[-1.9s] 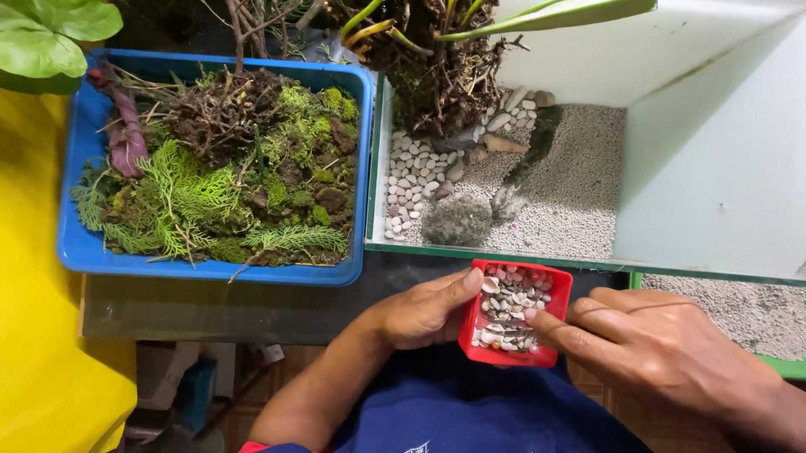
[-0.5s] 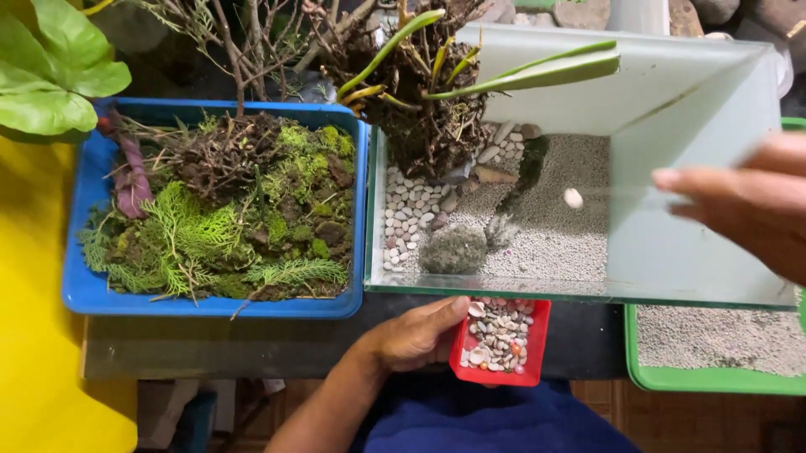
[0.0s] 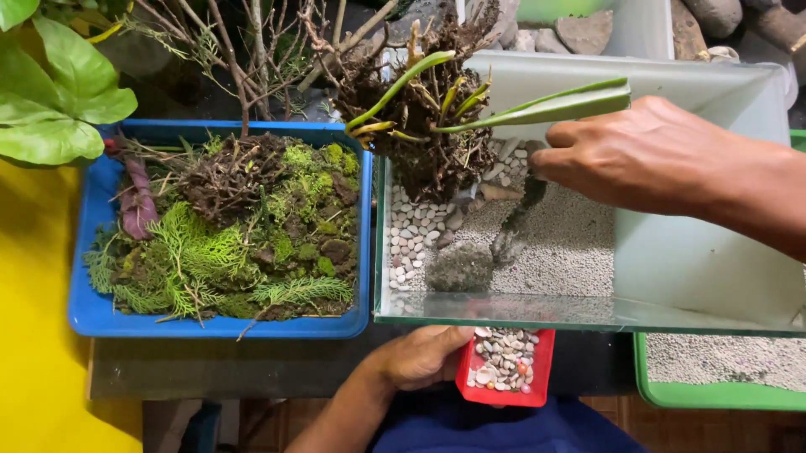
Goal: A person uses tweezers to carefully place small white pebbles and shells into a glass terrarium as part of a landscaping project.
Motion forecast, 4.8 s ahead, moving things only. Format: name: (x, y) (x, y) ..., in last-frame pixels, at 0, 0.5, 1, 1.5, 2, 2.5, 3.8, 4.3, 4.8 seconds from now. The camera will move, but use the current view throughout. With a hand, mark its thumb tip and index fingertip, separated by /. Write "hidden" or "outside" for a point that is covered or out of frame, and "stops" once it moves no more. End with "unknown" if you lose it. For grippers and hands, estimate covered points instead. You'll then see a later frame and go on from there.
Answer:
metal tweezers: hidden hidden hidden hidden (542, 172) (639, 402) (524, 379) stops
left hand: (469, 329)/(499, 340) (477, 332)/(511, 336) (473, 334)/(502, 347) (474, 333)/(505, 346) (473, 330)/(503, 345) (473, 325)/(507, 330) (479, 325)/(521, 332) (487, 328)/(529, 335) (486, 330)/(533, 336)
right hand: (565, 169)/(572, 174) (572, 157)/(577, 171) (566, 153)/(555, 170) (570, 148)/(542, 167) (613, 152)/(547, 149) (692, 427)/(663, 379) (576, 411)/(534, 370) (586, 391)/(532, 367) (583, 394)/(534, 363)

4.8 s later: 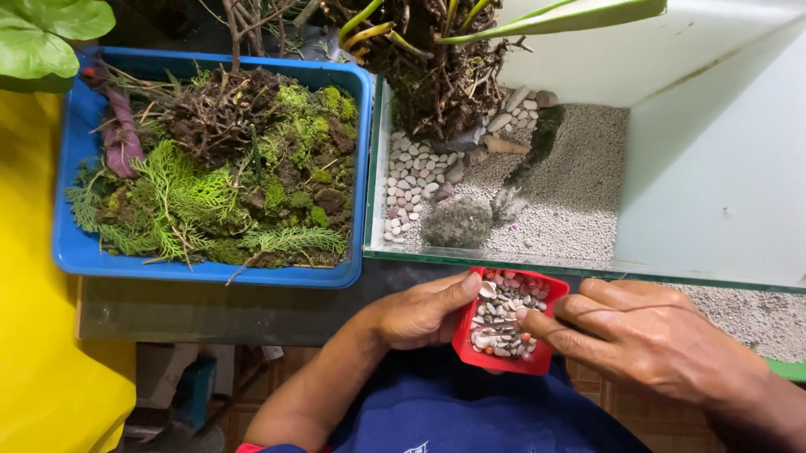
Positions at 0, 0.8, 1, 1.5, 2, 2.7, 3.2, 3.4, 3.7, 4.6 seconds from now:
metal tweezers: (514, 328) (660, 202) (594, 138) hidden hidden hidden hidden (605, 130) (658, 343) (520, 330)
small white pebble: hidden (588, 202) (551, 145) hidden hidden hidden hidden hidden hidden hidden
left hand: (480, 282)/(528, 292) (472, 277)/(506, 290) (470, 280)/(503, 295) (470, 287)/(498, 306) (469, 288)/(499, 303) (468, 288)/(498, 303) (467, 286)/(497, 302) (465, 282)/(504, 298) (470, 280)/(507, 284) (489, 281)/(541, 284)
right hand: (576, 347)/(528, 314) (721, 212)/(691, 192) (681, 114)/(617, 112) (579, 108)/(548, 107) (589, 109)/(562, 116) (587, 106)/(562, 118) (610, 110)/(569, 105) (648, 138)/(634, 106) (739, 370)/(725, 332) (576, 362)/(535, 319)

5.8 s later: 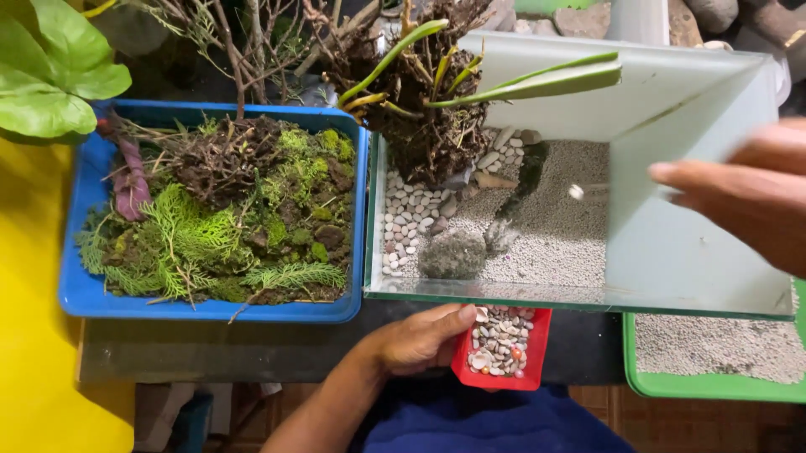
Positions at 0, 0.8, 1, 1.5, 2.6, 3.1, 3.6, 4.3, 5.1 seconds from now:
metal tweezers: (633, 189) hidden hidden hidden hidden (554, 360) (554, 331) (568, 339) (588, 164)
small white pebble: hidden hidden hidden hidden hidden hidden hidden (520, 324) (547, 172)
left hand: (473, 310)/(505, 325) (479, 323)/(510, 323) (470, 325)/(499, 332) (476, 321)/(514, 318) (468, 316)/(507, 327) (476, 316)/(512, 309) (477, 320)/(515, 312) (477, 320)/(513, 316) (472, 321)/(503, 333)
right hand: (678, 194)/(655, 169) (562, 144)/(560, 163) (569, 135)/(567, 155) (567, 142)/(572, 157) (749, 266)/(766, 269) (593, 394)/(569, 352) (599, 353)/(573, 328) (613, 363)/(587, 331) (623, 148)/(624, 154)

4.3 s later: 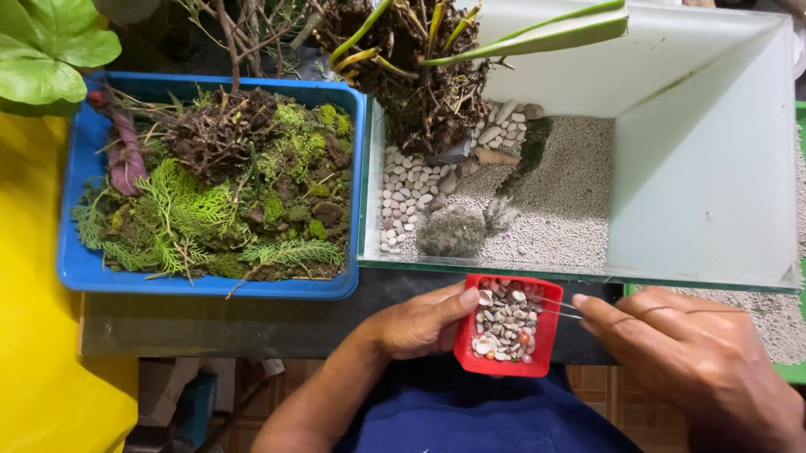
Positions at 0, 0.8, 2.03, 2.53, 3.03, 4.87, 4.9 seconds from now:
red plastic pebble cup: (508, 325) (499, 330) (499, 338) (500, 335) (527, 358) (516, 369) (515, 369)
metal tweezers: (567, 310) (593, 132) hidden hidden (668, 353) (541, 310) (541, 310)
small white pebble: (519, 296) (550, 141) hidden hidden hidden hidden hidden
left hand: (475, 294)/(512, 292) (471, 296)/(502, 310) (471, 304)/(501, 315) (470, 300)/(505, 321) (497, 319)/(530, 321) unknown
right hand: (612, 333)/(587, 301) (630, 114)/(630, 121) (588, 131)/(597, 140) (607, 111)/(605, 115) (645, 376)/(662, 328) (553, 334)/(524, 324) (553, 334)/(525, 324)

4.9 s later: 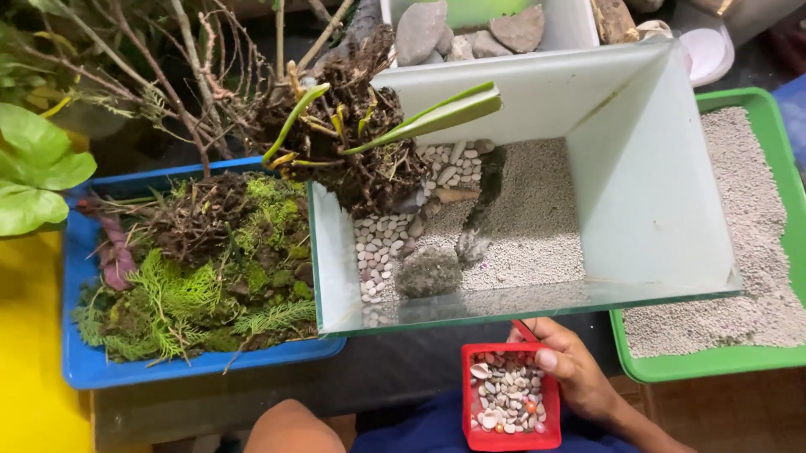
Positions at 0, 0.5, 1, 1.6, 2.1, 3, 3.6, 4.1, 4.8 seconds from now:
red plastic pebble cup: (510, 395) (507, 396) (509, 399) (489, 399) (476, 376) (494, 377) (494, 376) (495, 376) (487, 364)
metal tweezers: (525, 331) (522, 333) (525, 333) (512, 334) (578, 343) (576, 374) (563, 371) (562, 366) (544, 201)
right hand: (539, 355)/(514, 346) (535, 354)/(512, 348) (540, 359)/(516, 350) (541, 358)/(505, 348) (594, 372)/(582, 345) (616, 416)/(591, 357) (623, 417)/(582, 352) (634, 417)/(584, 350) (572, 215)/(561, 187)

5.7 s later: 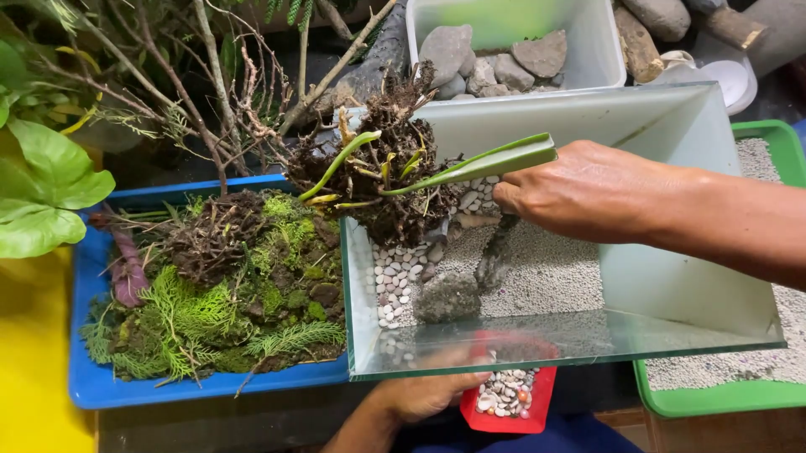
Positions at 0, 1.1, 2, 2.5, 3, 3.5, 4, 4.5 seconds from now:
red plastic pebble cup: (508, 391) (508, 392) (550, 401) (551, 402) (549, 405) (550, 406) (550, 404) (543, 408)
metal tweezers: hidden hidden (604, 432) (585, 415) (581, 410) (579, 408) (578, 404) (610, 398)
left hand: (500, 372)/(548, 348) (498, 371)/(535, 345) (501, 372)/(541, 358) (508, 376)/(550, 357) (511, 383)/(561, 358) (507, 381)/(552, 364) (506, 376)/(543, 363) (498, 379)/(534, 364)
right hand: (527, 195)/(541, 204) (537, 184)/(532, 193) (620, 451)/(616, 411) (608, 440)/(604, 403) (616, 443)/(613, 404) (606, 432)/(598, 396) (616, 430)/(606, 393) (645, 418)/(634, 378)

